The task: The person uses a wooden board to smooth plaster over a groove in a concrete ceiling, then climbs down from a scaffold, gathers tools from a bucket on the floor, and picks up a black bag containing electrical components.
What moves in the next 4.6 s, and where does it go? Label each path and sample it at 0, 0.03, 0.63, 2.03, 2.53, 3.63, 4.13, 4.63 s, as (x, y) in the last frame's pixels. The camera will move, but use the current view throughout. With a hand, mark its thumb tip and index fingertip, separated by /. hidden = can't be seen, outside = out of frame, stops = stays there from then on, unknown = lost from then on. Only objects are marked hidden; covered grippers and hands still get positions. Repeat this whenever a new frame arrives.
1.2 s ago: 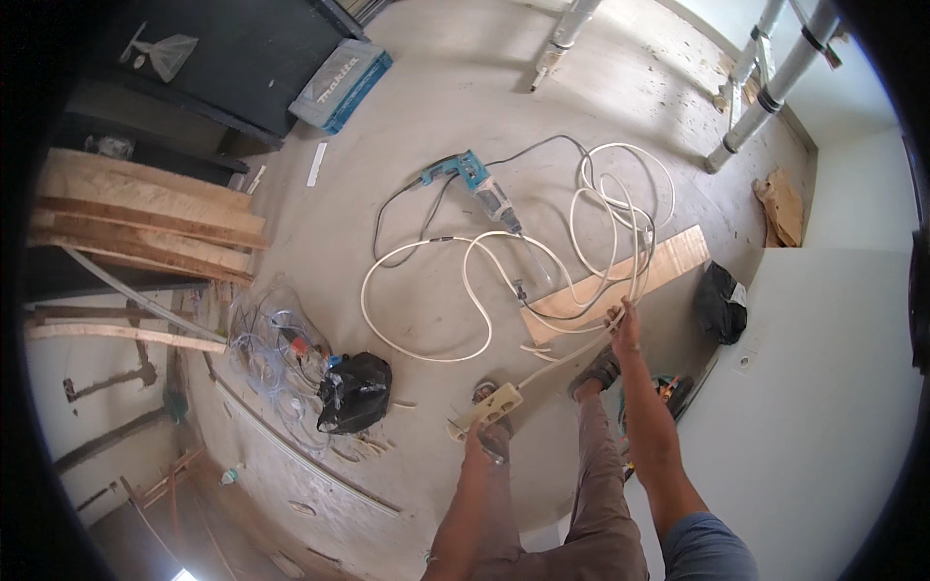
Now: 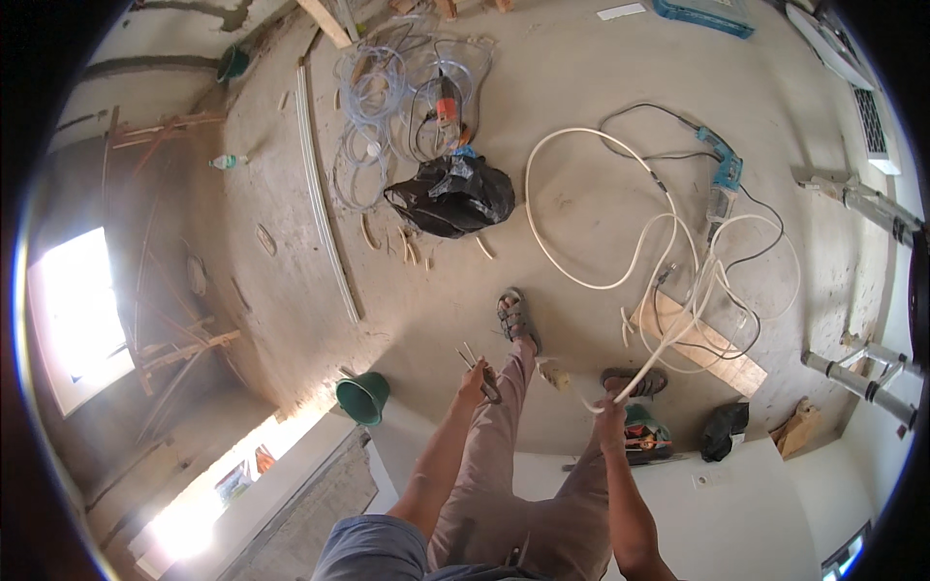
power strip with white extension cord: (554, 375) (554, 374) (637, 278) stops
black plastic bag: (453, 195) (453, 195) (453, 195) (462, 203) (427, 230) (435, 243) (412, 232) (419, 238)
bunch of pliers and screwdrivers: (481, 376) (478, 374) (424, 336) (405, 210) (364, 301) hidden hidden hidden
left hand: (481, 357)/(486, 364) (478, 356)/(482, 364) (421, 317)/(428, 324) (415, 195)/(415, 206) (364, 283)/(372, 273) (440, 251)/(445, 245) (394, 288)/(370, 294) (418, 283)/(415, 286)
right hand: (605, 400)/(606, 401) (613, 399)/(614, 399) (499, 223)/(499, 215) (494, 194)/(513, 201) (493, 215)/(501, 208) (454, 227)/(460, 220) (466, 179)/(468, 175) (495, 189)/(499, 180)

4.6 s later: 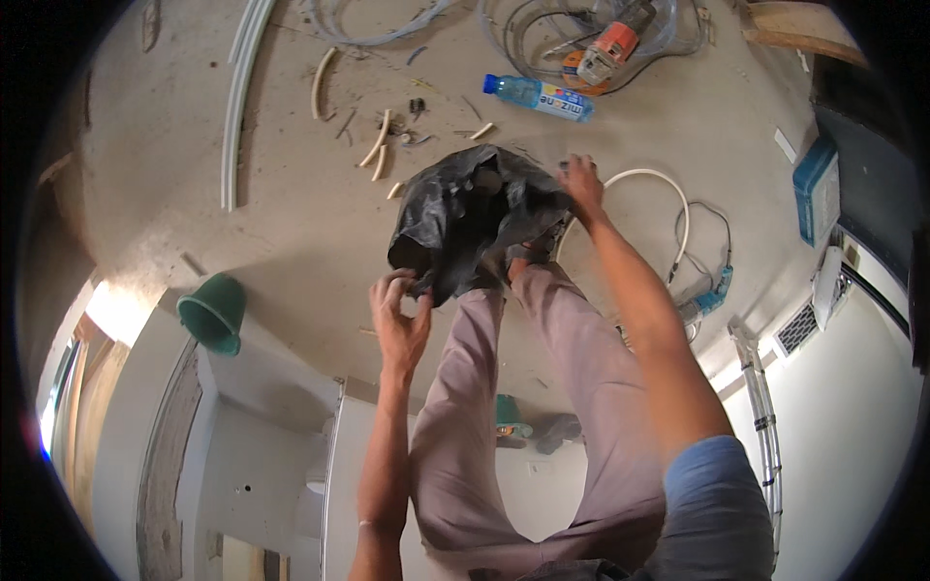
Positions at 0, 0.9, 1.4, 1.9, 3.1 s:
black plastic bag: (472, 218) (483, 219) (492, 208) (483, 216) hidden
left hand: (426, 288)/(417, 286) (445, 294)/(413, 258) (428, 283)/(405, 250) (437, 327)/(395, 302) (825, 229)/(812, 219)
right hand: (564, 167)/(573, 158) (490, 129)/(486, 133) (557, 48)/(551, 42) (651, 370)/(648, 372) (708, 408)/(690, 411)

